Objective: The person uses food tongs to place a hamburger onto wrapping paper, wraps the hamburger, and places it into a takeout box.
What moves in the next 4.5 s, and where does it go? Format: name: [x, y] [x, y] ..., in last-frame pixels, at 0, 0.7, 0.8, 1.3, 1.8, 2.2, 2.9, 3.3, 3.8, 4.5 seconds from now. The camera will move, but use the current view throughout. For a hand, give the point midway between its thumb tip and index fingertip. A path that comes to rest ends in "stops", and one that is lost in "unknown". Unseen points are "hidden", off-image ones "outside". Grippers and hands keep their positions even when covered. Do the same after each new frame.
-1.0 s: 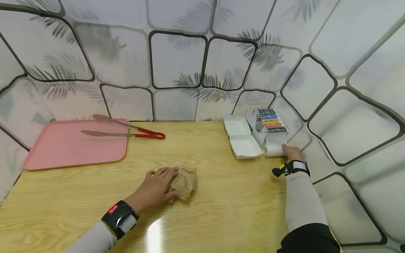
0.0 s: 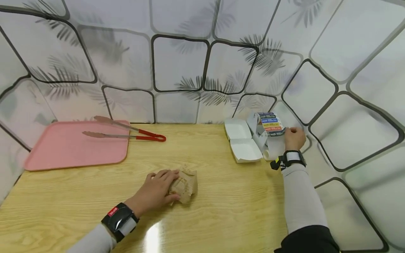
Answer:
black sticker label: [277, 133] [183, 180] [183, 179] [182, 178] [183, 184] [182, 181] stops
left hand: [180, 186] [179, 183] [179, 183] [180, 185] [179, 191] [179, 196] [181, 199] [180, 194] [165, 174] [166, 174]
right hand: [286, 128] [182, 167] [180, 167] [180, 172] [177, 171] [178, 173] [179, 175] [182, 169] [187, 170] [184, 175]

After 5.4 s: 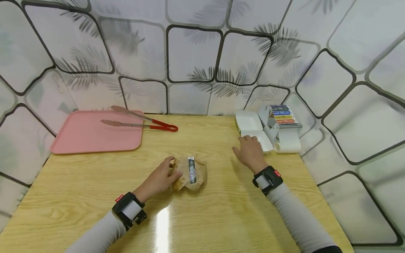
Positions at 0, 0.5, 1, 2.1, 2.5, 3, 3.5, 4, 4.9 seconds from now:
hamburger wrapped in brown paper: [190, 174] [188, 174] [181, 175] [223, 171] [225, 179] [224, 180] [225, 178] [225, 177] [221, 182]
black sticker label: [192, 170] [190, 170] [183, 171] [228, 168] [229, 177] [229, 178] [229, 177] [229, 177] [225, 179]
white and green clamshell takeout box: [252, 131] [250, 141] [223, 163] [223, 165] [223, 165] [223, 165] [223, 165] [223, 165] [222, 172]
left hand: [178, 163] [177, 164] [170, 166] [210, 166] [215, 179] [216, 181] [215, 180] [216, 179] [202, 159]
right hand: [234, 146] [241, 161] [219, 194] [232, 166] [234, 177] [231, 180] [229, 178] [234, 171] [236, 154]

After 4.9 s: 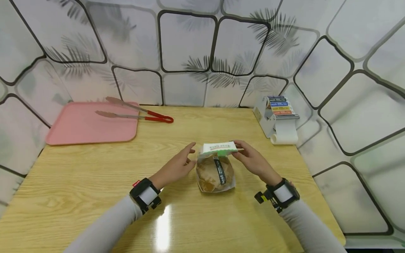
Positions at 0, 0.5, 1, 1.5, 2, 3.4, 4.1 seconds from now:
hamburger wrapped in brown paper: [215, 174] [214, 187] hidden hidden hidden hidden hidden
white and green clamshell takeout box: [216, 164] [214, 172] [213, 169] [210, 167] [210, 167] [208, 165] [203, 171]
left hand: [196, 151] [206, 175] [204, 170] [201, 164] [201, 163] [202, 164] [197, 175]
right hand: [231, 146] [227, 176] [225, 171] [219, 167] [219, 163] [213, 165] [213, 173]

